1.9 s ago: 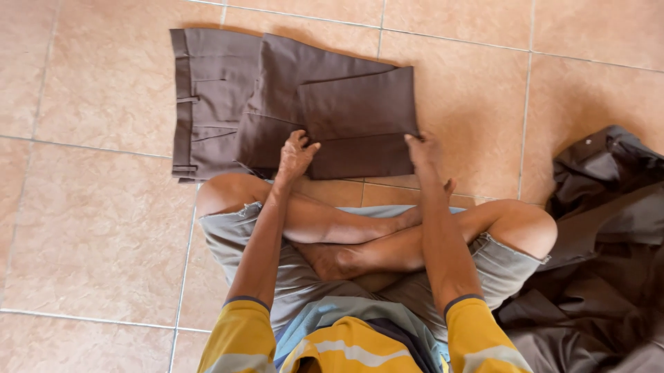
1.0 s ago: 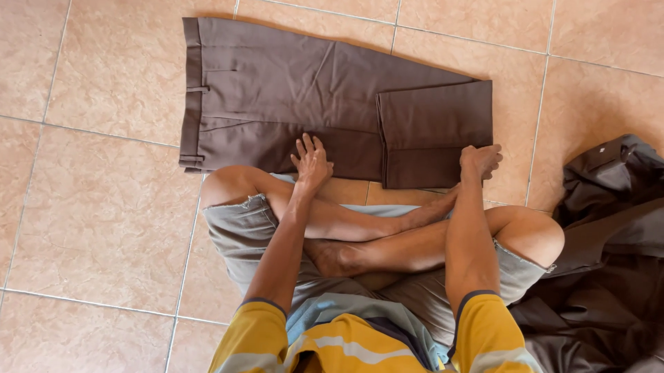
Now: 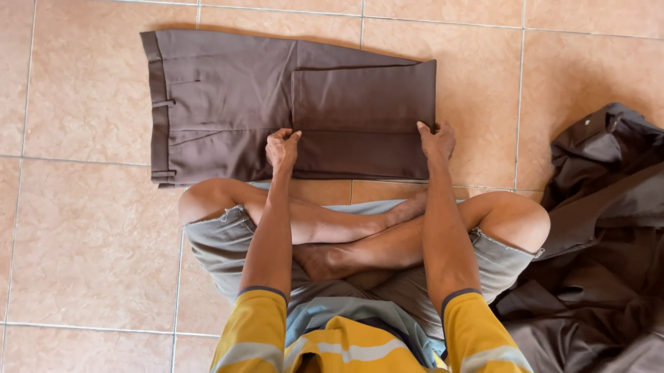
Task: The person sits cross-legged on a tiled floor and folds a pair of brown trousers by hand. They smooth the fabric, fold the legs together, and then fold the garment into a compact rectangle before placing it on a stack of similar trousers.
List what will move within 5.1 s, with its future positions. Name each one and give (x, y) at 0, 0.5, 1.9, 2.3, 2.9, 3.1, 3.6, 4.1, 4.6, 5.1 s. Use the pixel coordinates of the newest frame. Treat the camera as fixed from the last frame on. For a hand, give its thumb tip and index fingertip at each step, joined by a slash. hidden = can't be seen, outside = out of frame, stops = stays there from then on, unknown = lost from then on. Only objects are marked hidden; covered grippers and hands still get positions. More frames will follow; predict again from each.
brown trousers: (290, 110) (297, 111) (284, 112) (299, 107) (321, 111) stops
left hand: (301, 133)/(295, 132) (309, 133)/(305, 132) (335, 176)/(341, 167) (352, 196)/(351, 184) (295, 140)/(273, 122) (296, 140)/(274, 123) (297, 141)/(276, 123) (296, 142)/(273, 123) (268, 134)/(245, 129) (267, 118)/(254, 104)
right hand: (423, 120)/(440, 122) (442, 130)/(444, 131) (274, 84)/(270, 82) (363, 135)/(371, 135) (295, 156)/(297, 130) (345, 131)/(354, 106) (337, 98)/(348, 73) (365, 109)/(383, 86) (345, 144)/(357, 120) (345, 146)/(359, 122)

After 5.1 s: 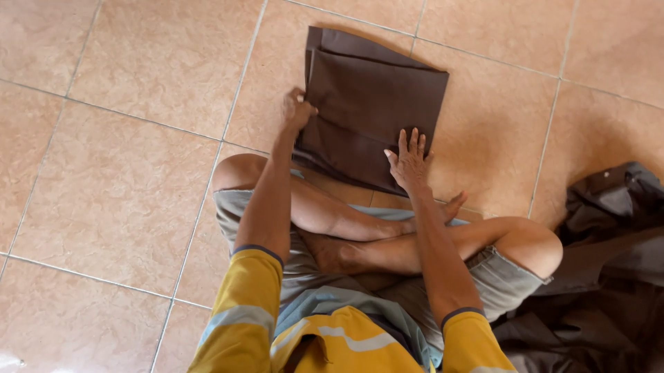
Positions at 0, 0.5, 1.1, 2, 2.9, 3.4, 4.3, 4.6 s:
brown trousers: (368, 112) (368, 107) (367, 100) (383, 98) (409, 113) (411, 106) (391, 111) (375, 104)
right hand: (386, 150)/(404, 131) (410, 136)/(409, 133) (381, 156)/(384, 162) (409, 158)/(428, 156) (380, 193)/(373, 176) (385, 210)/(371, 192) (375, 183)/(372, 174) (394, 170)/(392, 165)

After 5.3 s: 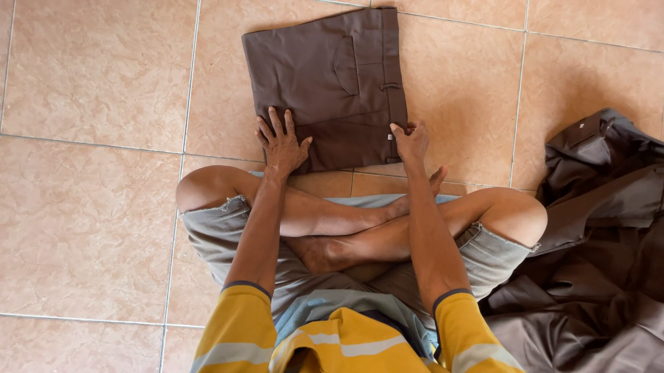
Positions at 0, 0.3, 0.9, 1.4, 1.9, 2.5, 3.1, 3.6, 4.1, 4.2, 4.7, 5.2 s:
brown trousers: (328, 91) (332, 94) (332, 98) (332, 98) (332, 98) (334, 99) (337, 102) (338, 101) (252, 101) (202, 107) (23, 239) (84, 237)
left hand: (311, 140)/(288, 111) (307, 139)/(286, 105) (306, 138)/(285, 106) (281, 118)/(254, 109) (289, 114)/(252, 110) (283, 114)/(255, 113) (282, 115)/(257, 112) (276, 114)/(259, 108) (175, 108)/(170, 121) (118, 129)/(117, 143) outside/(2, 336) (132, 287)/(99, 315)
right hand: (391, 125)/(407, 126) (388, 133)/(401, 135) (374, 127)/(385, 113) (383, 126)/(410, 116) (385, 120)/(406, 127) (383, 123)/(407, 126) (381, 121)/(406, 124) (383, 119)/(403, 115) (320, 72)/(331, 71) (278, 67)/(291, 68) (59, 157)/(63, 141) (165, 206)/(144, 190)

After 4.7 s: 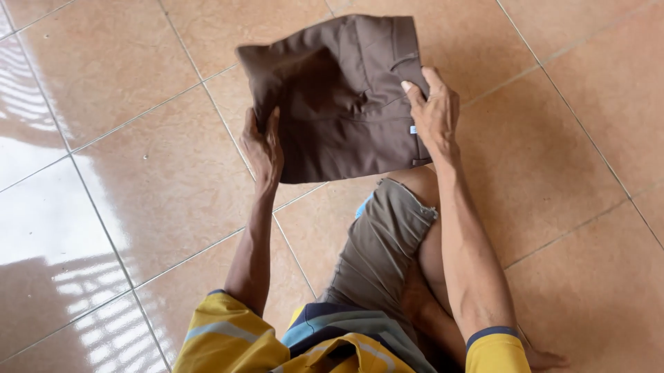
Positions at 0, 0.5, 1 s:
brown trousers: (340, 99) (311, 115) (315, 109)
left hand: (274, 108)/(263, 130) (290, 169)/(258, 161) (315, 174)/(288, 156)
right hand: (409, 82)/(419, 77) (361, 149)/(362, 127) (355, 159)/(361, 133)

